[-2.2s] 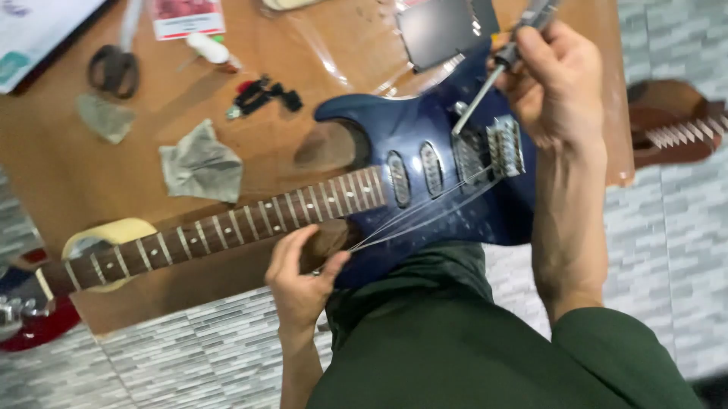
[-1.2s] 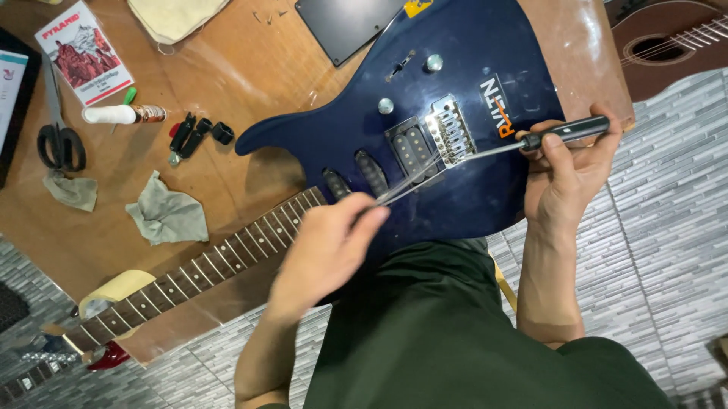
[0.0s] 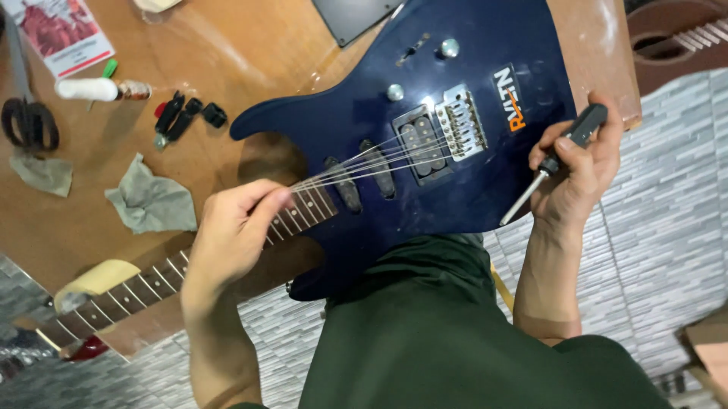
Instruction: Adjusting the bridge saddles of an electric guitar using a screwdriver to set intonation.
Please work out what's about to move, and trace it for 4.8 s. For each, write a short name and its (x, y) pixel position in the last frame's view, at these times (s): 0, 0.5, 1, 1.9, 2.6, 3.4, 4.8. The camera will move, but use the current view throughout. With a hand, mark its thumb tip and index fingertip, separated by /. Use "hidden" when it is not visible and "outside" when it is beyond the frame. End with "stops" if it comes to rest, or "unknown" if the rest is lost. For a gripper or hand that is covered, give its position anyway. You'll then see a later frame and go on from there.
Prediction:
black-handled screwdriver: (552, 165) (560, 135) (560, 124) (552, 109) (553, 114) (551, 112) (553, 105)
bunch of loose guitar strings: (330, 176) (346, 186) (340, 189) (352, 192) (355, 196) (355, 194) (354, 189)
small chrome bridge saddle: (468, 153) (468, 153) (468, 153) (471, 135) stops
left hand: (284, 191)/(294, 210) (306, 206)/(272, 174) (458, 164)/(460, 154) (458, 150)/(456, 148) (461, 149)/(452, 141) stops
right hand: (560, 139)/(593, 99) (583, 113)/(633, 104) (579, 104)/(636, 93) (573, 112)/(578, 89) (570, 89)/(585, 81) (576, 72)/(576, 75) (589, 82)/(584, 55)

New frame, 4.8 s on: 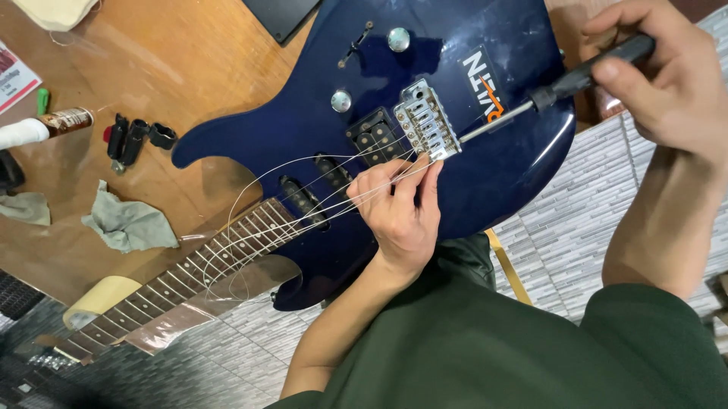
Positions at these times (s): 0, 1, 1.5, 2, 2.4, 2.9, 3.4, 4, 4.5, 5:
right hand: (595, 66)/(593, 25) (593, 29)/(574, 32) (594, 70)/(596, 30) (599, 40)/(573, 56) (607, 44)/(584, 37) (597, 63)/(577, 26) (609, 26)/(567, 49) (583, 75)/(585, 26) (612, 30)/(571, 32) (592, 46)/(582, 26)

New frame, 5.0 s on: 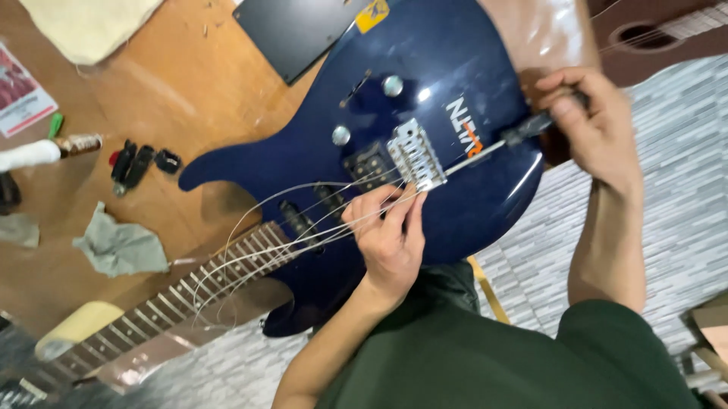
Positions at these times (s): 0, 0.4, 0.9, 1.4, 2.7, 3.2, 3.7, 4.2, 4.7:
right hand: (553, 99)/(545, 83) (559, 110)/(551, 79) (561, 88)/(533, 94) (552, 123)/(544, 92) (550, 116)/(547, 79) (542, 120)/(540, 81) (540, 92)/(529, 98) (555, 100)/(549, 97) (563, 97)/(551, 104)

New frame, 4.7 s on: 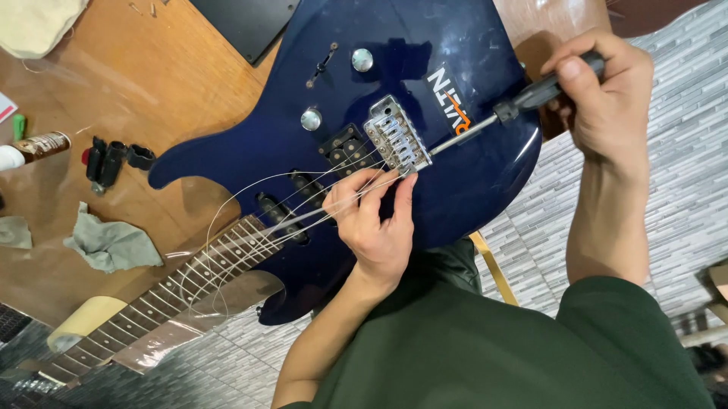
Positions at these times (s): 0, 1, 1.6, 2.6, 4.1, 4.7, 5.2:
black-handled screwdriver: (513, 107) (449, 167) (461, 165) (465, 160) (452, 180) (440, 183) (438, 182)
bunch of loose guitar strings: (287, 225) (280, 246) (295, 221) (299, 237) (288, 255) stops
left hand: (412, 172)/(395, 173) (400, 185)/(392, 187) (393, 169)/(387, 165) (406, 184)/(403, 185) (411, 164)/(405, 166) (402, 172)/(406, 161) (400, 167)/(405, 159)
right hand: (562, 57)/(550, 65) (418, 162)/(429, 147) (431, 155)/(433, 147) (429, 154)/(432, 151) (428, 167)/(424, 153) (458, 173)/(433, 155) (444, 172)/(432, 157)

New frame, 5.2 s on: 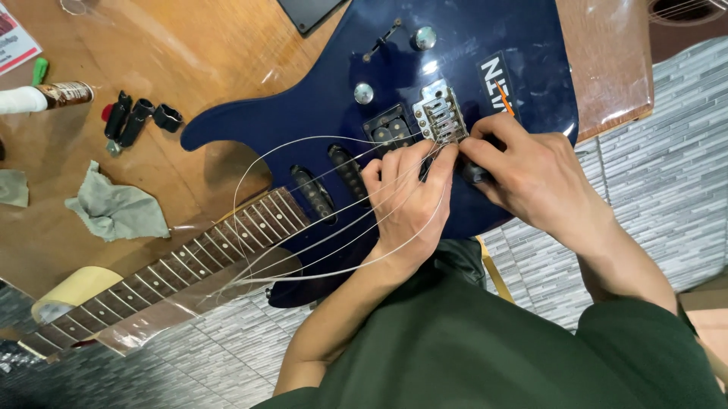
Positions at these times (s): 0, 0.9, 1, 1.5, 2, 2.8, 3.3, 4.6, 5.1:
black-handled screwdriver: (474, 173) (482, 171) (483, 170) (487, 167) (507, 157) (497, 160) (499, 163) (480, 171) (498, 166)
bunch of loose guitar strings: (324, 236) (326, 223) (326, 216) (328, 221) (331, 221) (332, 228) (333, 228) (327, 224) (329, 224)
right hand: (480, 164)/(474, 147) (472, 160)/(466, 144) (456, 164)/(467, 143) (464, 150)/(468, 145) (483, 152)/(477, 131) (478, 150)/(477, 134) (478, 145)/(476, 134) (473, 171)/(472, 145) (499, 149)/(479, 132)

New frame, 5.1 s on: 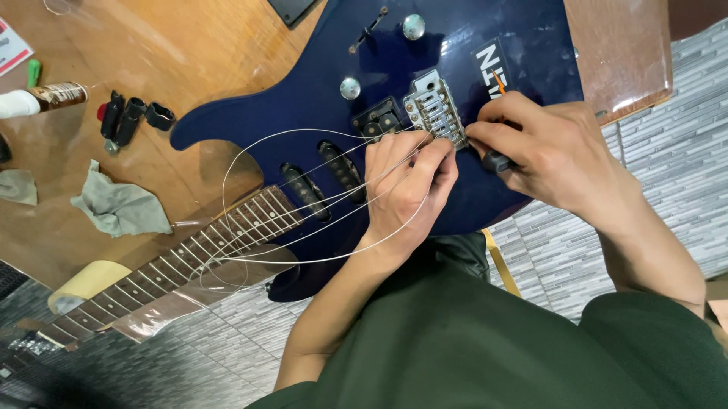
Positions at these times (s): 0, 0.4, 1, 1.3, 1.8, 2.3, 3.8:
black-handled screwdriver: (496, 161) (494, 160) (493, 163) (491, 164) (489, 163) (486, 158) (464, 155)
bunch of loose guitar strings: (318, 225) (319, 226) (322, 226) (329, 217) (333, 214) (331, 212) (351, 206)
small chrome bridge saddle: (448, 140) (447, 148) (452, 147) (454, 143) (455, 144) (453, 145) (460, 149)
left hand: (437, 142)/(448, 146) (442, 156)/(444, 152) (443, 154)/(450, 149) (446, 153)/(456, 144) stops
right hand: (498, 143)/(475, 127) (500, 141)/(478, 129) (482, 138)/(478, 129) (487, 136)/(483, 128) (495, 134)/(485, 126) (503, 142)/(486, 131) (488, 148)/(488, 141)

